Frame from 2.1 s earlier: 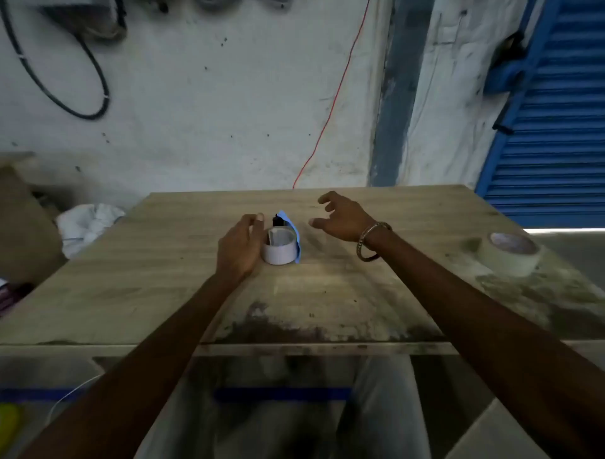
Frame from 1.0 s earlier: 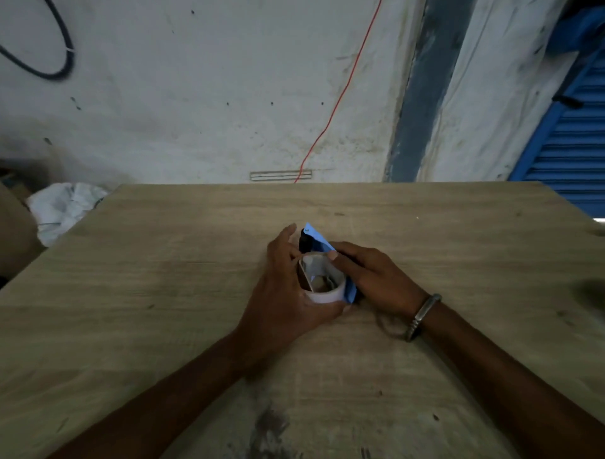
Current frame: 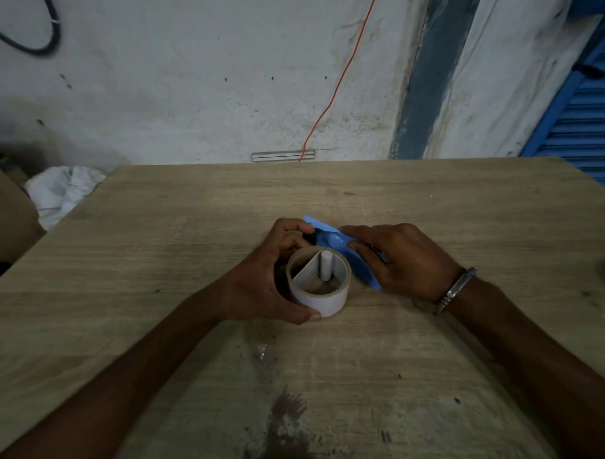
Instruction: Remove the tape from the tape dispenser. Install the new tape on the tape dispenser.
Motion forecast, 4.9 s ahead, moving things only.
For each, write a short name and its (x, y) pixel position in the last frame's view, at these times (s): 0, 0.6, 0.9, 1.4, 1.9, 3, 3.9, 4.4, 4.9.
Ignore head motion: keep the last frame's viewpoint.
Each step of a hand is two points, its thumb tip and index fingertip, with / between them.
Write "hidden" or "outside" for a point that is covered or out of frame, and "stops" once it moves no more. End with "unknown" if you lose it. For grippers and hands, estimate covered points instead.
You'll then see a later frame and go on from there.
blue tape dispenser: (337, 244) (338, 236) (342, 245) (334, 249) (334, 249) (334, 249) (303, 227) (324, 240) (317, 243)
used-up white tape roll: (319, 281) (313, 261) (299, 221) (369, 235) (515, 271) (524, 272) stops
full clear tape roll: outside outside outside outside outside (400, 204) (324, 263) (328, 278) (332, 277)
left hand: (309, 314)/(308, 237) (335, 295)/(307, 210) (321, 256)/(267, 177) (381, 273)/(333, 179) (500, 311)/(495, 251) (277, 217)/(280, 192) (290, 259)/(304, 223) (291, 253)/(294, 223) (304, 292)/(298, 277)
right hand: (356, 244)/(342, 225) (353, 245)/(342, 221) (348, 247)/(338, 219) (364, 261)/(376, 185) (509, 294)/(545, 235) (388, 207)/(396, 172) (297, 299)/(311, 223) (306, 321)/(320, 230) (308, 316)/(324, 231)

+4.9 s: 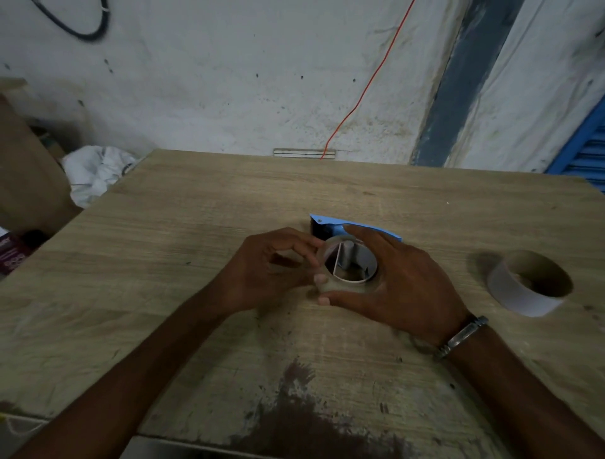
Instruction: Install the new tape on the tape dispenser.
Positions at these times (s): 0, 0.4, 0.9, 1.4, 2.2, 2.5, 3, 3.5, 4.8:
blue tape dispenser: (338, 232) (347, 233) (349, 229) (351, 234) (351, 237) (350, 232) (357, 233) (361, 227) (351, 241)
full clear tape roll: (347, 267) (348, 271) (348, 265) (357, 272) (358, 275) (353, 271) (356, 269) (364, 264) (378, 275)
left hand: (321, 276)/(317, 263) (319, 261)/(302, 271) (307, 276)/(303, 276) (286, 280)/(278, 277) (296, 287)/(313, 270) (302, 289)/(315, 276) (307, 292)/(320, 285) (330, 302)/(337, 289) (311, 291)/(311, 283)
right hand: (325, 296)/(345, 224) (352, 262)/(362, 225) (346, 301)/(351, 277) (368, 310)/(370, 288) (352, 310)/(358, 275) (340, 306)/(350, 231) (340, 305)/(358, 208) (356, 304)/(362, 211) (386, 311)/(364, 232)

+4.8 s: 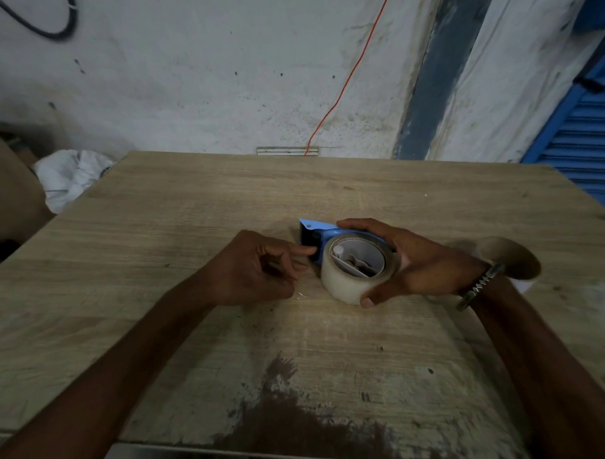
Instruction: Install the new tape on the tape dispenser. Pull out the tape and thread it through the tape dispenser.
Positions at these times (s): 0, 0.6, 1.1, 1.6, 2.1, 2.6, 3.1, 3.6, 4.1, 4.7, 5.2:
blue tape dispenser: (330, 235) (328, 230) (329, 235) (328, 236) (327, 237) (326, 239) (325, 242) (324, 245) (322, 245) (313, 246) (318, 260)
full clear tape roll: (358, 268) (351, 261) (356, 264) (357, 265) (359, 266) (360, 268) (358, 270) (353, 267) (351, 267) (346, 274) (351, 282)
left hand: (292, 287)/(291, 279) (294, 278)/(298, 268) (273, 251)/(262, 248) (291, 188)/(289, 186) (284, 172)/(285, 171) (318, 163)/(320, 158) (254, 225)/(246, 227) (268, 289)/(287, 257) (265, 267)/(252, 262) (247, 229)/(262, 232) (303, 245)/(303, 244)
right hand: (366, 302)/(342, 226) (336, 296)/(348, 237) (349, 297)/(340, 224) (351, 296)/(343, 225) (352, 297)/(339, 222) (353, 300)/(332, 231) (350, 299)/(333, 238) (338, 292)/(334, 241) (326, 287)/(331, 237) (323, 251)/(327, 252) (320, 247)/(322, 247)

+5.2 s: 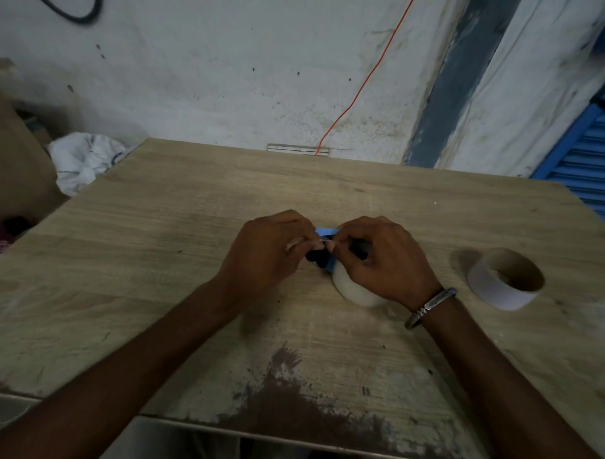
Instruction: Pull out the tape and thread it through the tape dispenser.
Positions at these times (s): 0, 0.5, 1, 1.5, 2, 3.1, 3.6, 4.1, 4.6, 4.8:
blue tape dispenser: (328, 257) (328, 252) (328, 264) (328, 271) (328, 276) (323, 300) (313, 273) (312, 266) stops
full clear tape roll: (358, 281) (355, 274) (364, 281) (369, 288) (374, 290) (370, 308) (346, 293) (348, 280) (346, 278) (345, 275)
left hand: (315, 241)/(315, 240) (316, 243)/(308, 238) (310, 246)/(316, 236) (309, 244)/(312, 243) (306, 258)/(299, 237) (294, 298)/(284, 285) (294, 284)/(281, 290) (288, 285)/(281, 284) (283, 288)/(276, 291) (281, 289)/(271, 294)
right hand: (331, 244)/(332, 245) (336, 299)/(333, 249) (346, 303)/(333, 255) (341, 303)/(334, 267) (348, 295)/(331, 266) (347, 321)/(326, 285) (327, 319)/(323, 261) (332, 316)/(338, 240) (330, 310)/(338, 246) (326, 312)/(337, 237)

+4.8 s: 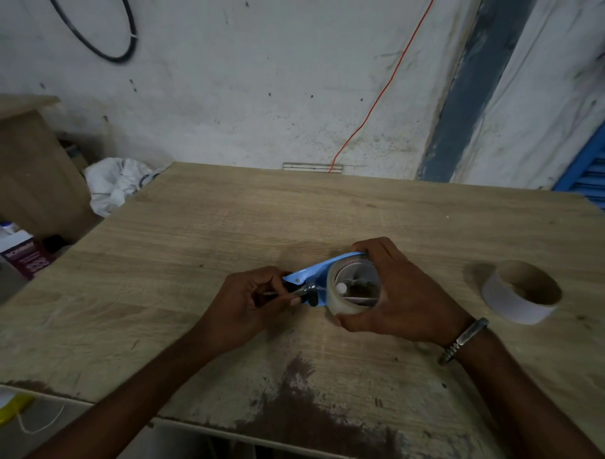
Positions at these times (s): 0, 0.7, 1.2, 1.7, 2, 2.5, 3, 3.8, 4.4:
blue tape dispenser: (321, 277) (329, 271) (362, 279) (368, 274) (354, 303) (361, 320) (363, 313) (367, 304) (363, 304)
full clear tape roll: (355, 286) (360, 303) (390, 322) (372, 321) (350, 345) (337, 361) (348, 365) (360, 356) (355, 356)
left hand: (295, 300)/(285, 305) (293, 282)/(293, 282) (285, 304)/(294, 280) (283, 243)/(315, 314) (298, 258)/(308, 264) (313, 248)/(326, 248) (322, 248)/(323, 247) (305, 244)/(309, 247) (302, 240)/(306, 247)
right hand: (337, 322)/(348, 250) (345, 297)/(352, 270) (381, 298)/(372, 289) (368, 313)/(381, 267) (332, 378)/(363, 301) (346, 359)/(359, 318) (342, 355)/(359, 321) (359, 340)/(368, 305) (351, 338)/(365, 314)

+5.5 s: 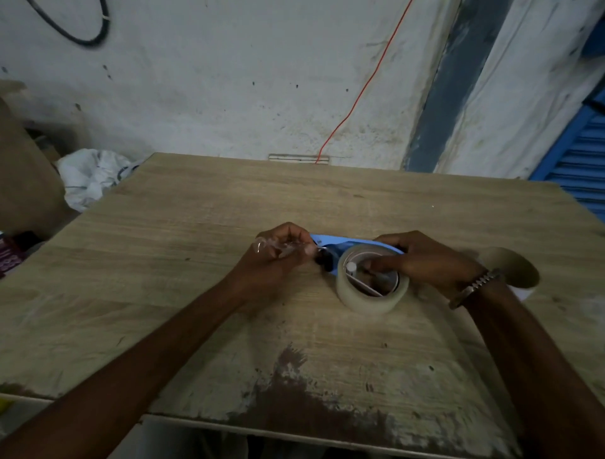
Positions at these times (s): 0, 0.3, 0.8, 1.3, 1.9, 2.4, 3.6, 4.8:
blue tape dispenser: (339, 250) (335, 248) (335, 245) (328, 245) (328, 250) (321, 248) (314, 250) (309, 255)
full clear tape roll: (372, 279) (364, 270) (357, 268) (359, 255) (355, 259) (341, 267) (344, 282) (340, 284)
left hand: (312, 250)/(311, 249) (309, 246)/(307, 246) (309, 247)/(307, 247) (312, 265)/(309, 261) (317, 277)/(313, 274) (310, 268)/(307, 266) (292, 259)/(289, 259) (271, 250)/(275, 252)
right hand: (365, 263)/(364, 259) (335, 278)/(363, 268) (335, 286)/(359, 266) (335, 280)/(356, 266) (333, 284)/(343, 254) (307, 290)/(337, 266) (319, 292)/(323, 257) (327, 306)/(318, 260)

